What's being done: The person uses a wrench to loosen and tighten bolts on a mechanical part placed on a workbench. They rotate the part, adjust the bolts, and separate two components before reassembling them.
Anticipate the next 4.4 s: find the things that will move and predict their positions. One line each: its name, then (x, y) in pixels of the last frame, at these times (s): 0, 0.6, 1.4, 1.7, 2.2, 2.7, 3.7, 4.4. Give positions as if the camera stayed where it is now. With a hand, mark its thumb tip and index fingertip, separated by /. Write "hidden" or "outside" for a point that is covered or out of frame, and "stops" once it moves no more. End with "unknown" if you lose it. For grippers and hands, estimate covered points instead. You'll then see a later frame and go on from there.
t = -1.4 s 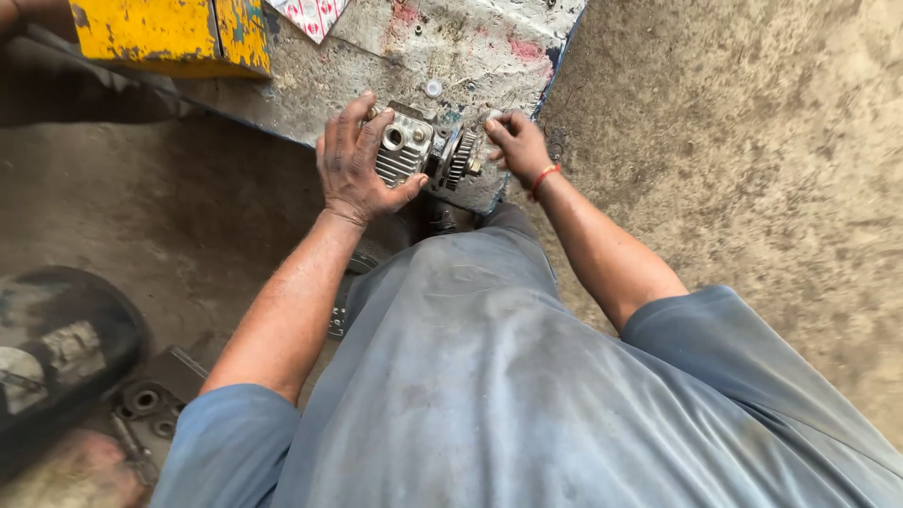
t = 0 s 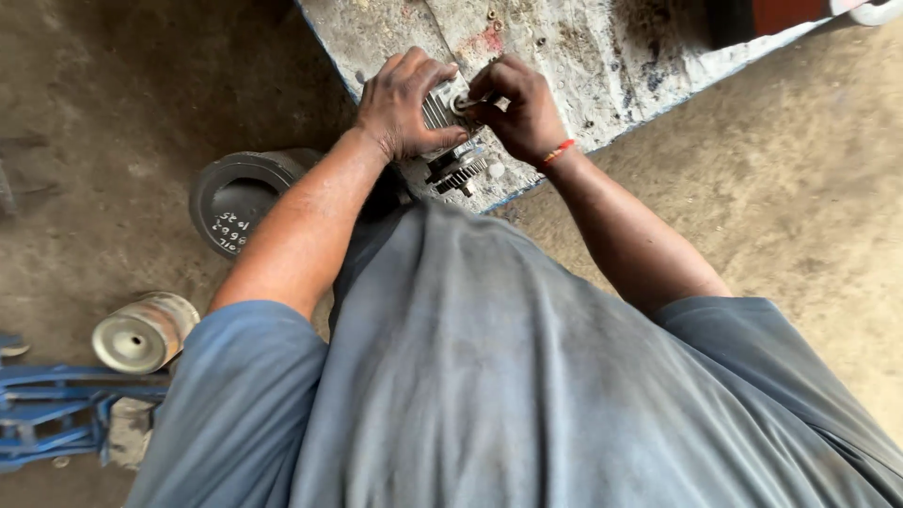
finned metal compressor with gear: (449, 134) (433, 159) (445, 171) (453, 176) (454, 184) (447, 173) (462, 99) (535, 40)
small thin metal wrench: (471, 103) hidden hidden (523, 157) (509, 164) (468, 126) (516, 104) hidden
left hand: (461, 133)/(444, 72) (440, 134)/(389, 104) (452, 154)/(414, 114) (453, 155)/(425, 124) (450, 163)/(422, 129) (441, 145)/(417, 114) (456, 52)/(488, 6) (539, 62)/outside
right hand: (471, 105)/(480, 96) (419, 91)/(425, 90) (442, 93)/(437, 92) (526, 164)/(530, 157) (511, 166)/(520, 163) (455, 140)/(473, 136) (510, 116)/(515, 115) (522, 273)/(529, 276)

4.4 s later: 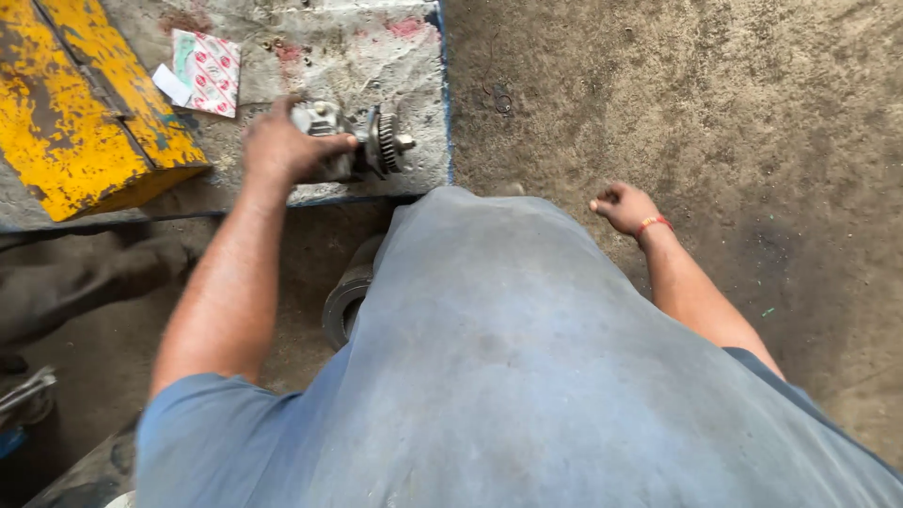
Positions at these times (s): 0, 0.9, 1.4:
finned metal compressor with gear: (346, 143) (360, 105) (408, 143)
left hand: (357, 147)/(290, 98) (358, 102)/(279, 80) (421, 150)/(351, 124)
right hand: (591, 205)/(603, 197) (674, 222)/(675, 223) (712, 149)/(712, 147)

